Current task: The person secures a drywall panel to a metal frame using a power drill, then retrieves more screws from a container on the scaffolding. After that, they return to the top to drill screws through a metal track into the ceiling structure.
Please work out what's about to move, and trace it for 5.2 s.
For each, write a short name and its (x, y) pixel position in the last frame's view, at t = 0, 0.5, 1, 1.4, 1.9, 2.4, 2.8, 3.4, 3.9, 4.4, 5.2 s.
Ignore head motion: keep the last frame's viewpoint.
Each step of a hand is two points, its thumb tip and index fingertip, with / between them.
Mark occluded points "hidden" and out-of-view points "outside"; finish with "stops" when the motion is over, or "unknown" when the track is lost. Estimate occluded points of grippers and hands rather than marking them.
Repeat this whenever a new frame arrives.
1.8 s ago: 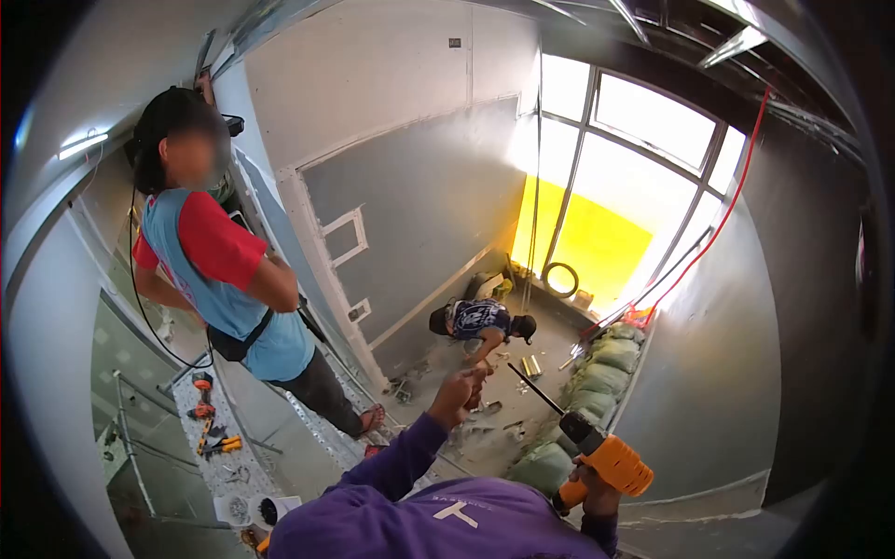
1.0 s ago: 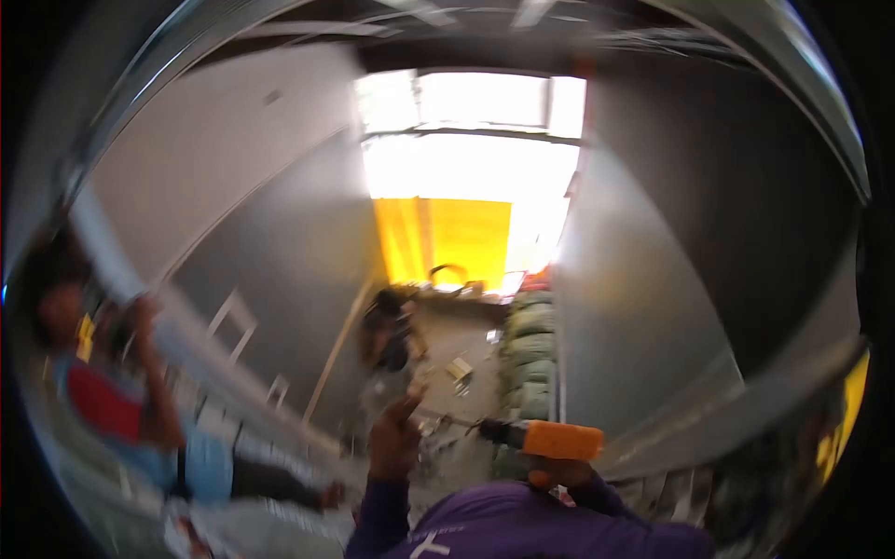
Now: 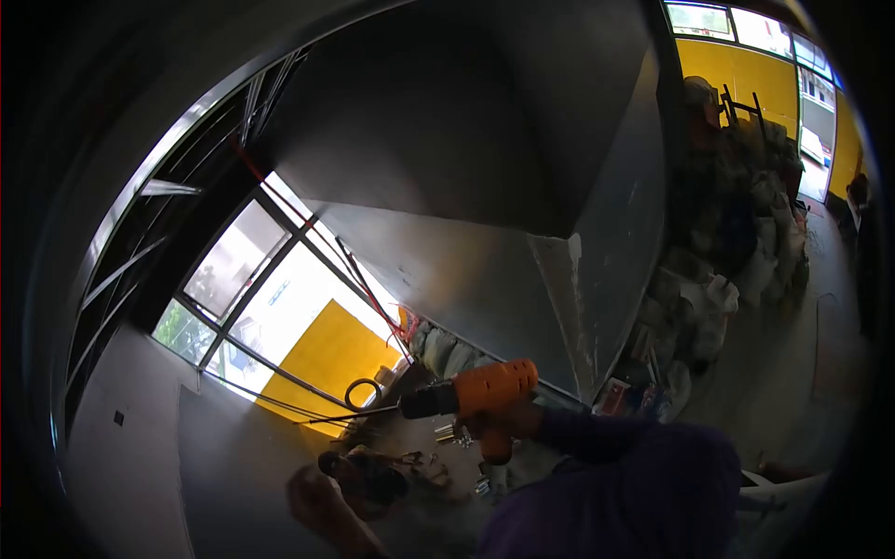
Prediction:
orange cordless drill: (487, 391) (524, 343) (533, 327) (533, 315) (531, 306) (542, 305) (543, 302) (463, 233) (403, 126) (388, 92) (379, 78)
left hand: (318, 475)/(309, 466) outside (392, 4)/outside (398, 9)/outside outside/(409, 0) outside outside (431, 1)/outside outside outside outside
right hand: (470, 421)/(459, 405) (506, 370)/(497, 352) (517, 347)/(503, 339) (517, 339)/(505, 325) (515, 330)/(505, 319) (526, 327)/(514, 314) (526, 323)/(512, 312) (445, 243)/(435, 243) (406, 136)/(387, 124) (392, 104)/(371, 87) (381, 92)/(365, 85)

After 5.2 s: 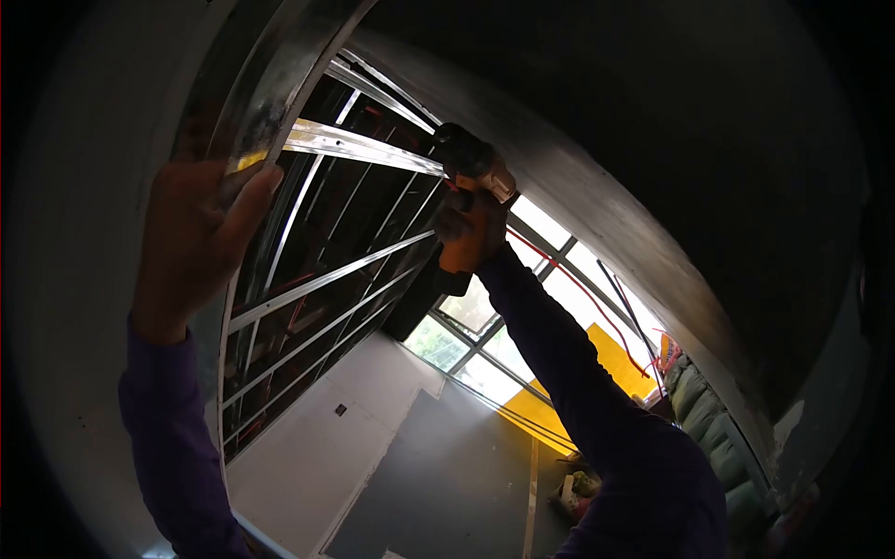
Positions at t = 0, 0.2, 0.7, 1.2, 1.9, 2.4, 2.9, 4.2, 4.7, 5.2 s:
orange cordless drill: (475, 170) (470, 168) (461, 163) (459, 159) (461, 154) (464, 155) (460, 155) (463, 154) (466, 162) (478, 170)
left hand: (272, 172)/(269, 175) (270, 173)/(265, 177) (270, 177)/(259, 180) (276, 188)/(253, 186) (271, 197)/(253, 196) (269, 196)/(254, 199) (260, 195)/(251, 196) (266, 187)/(251, 161) (240, 173)/(274, 148) (212, 165)/(256, 138)
right hand: (484, 191)/(460, 189) (479, 189)/(452, 183) (471, 184)/(439, 170) (469, 181)/(430, 160) (473, 171)/(456, 185) (477, 174)/(463, 190) (475, 177)/(456, 185) (475, 173)/(437, 154) (477, 174)/(437, 153) (470, 188)/(449, 169)

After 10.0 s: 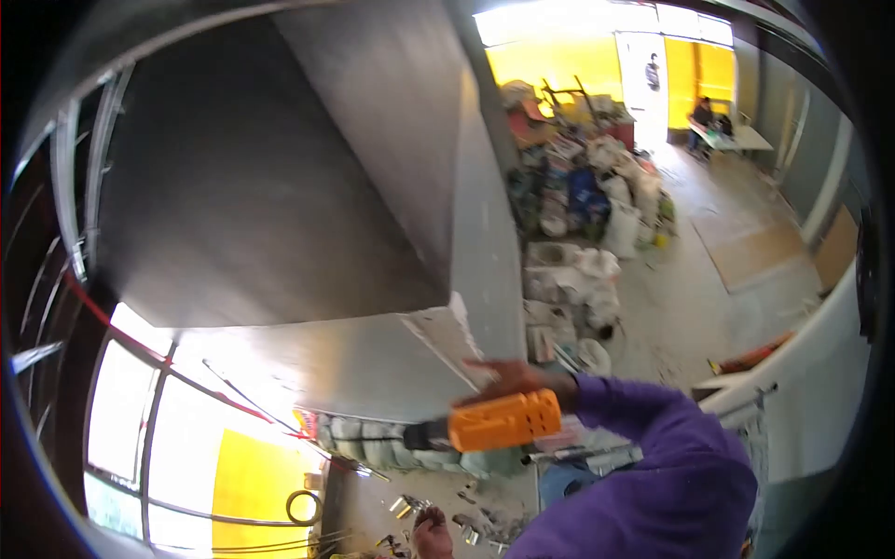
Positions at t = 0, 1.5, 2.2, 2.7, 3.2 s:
orange cordless drill: (492, 423) (652, 385) (682, 341) (708, 347) (697, 473)
right hand: (496, 420)/(467, 411) (659, 399)/(633, 364) (670, 368)/(659, 321) (691, 374)/(691, 331) (706, 483)/(709, 464)

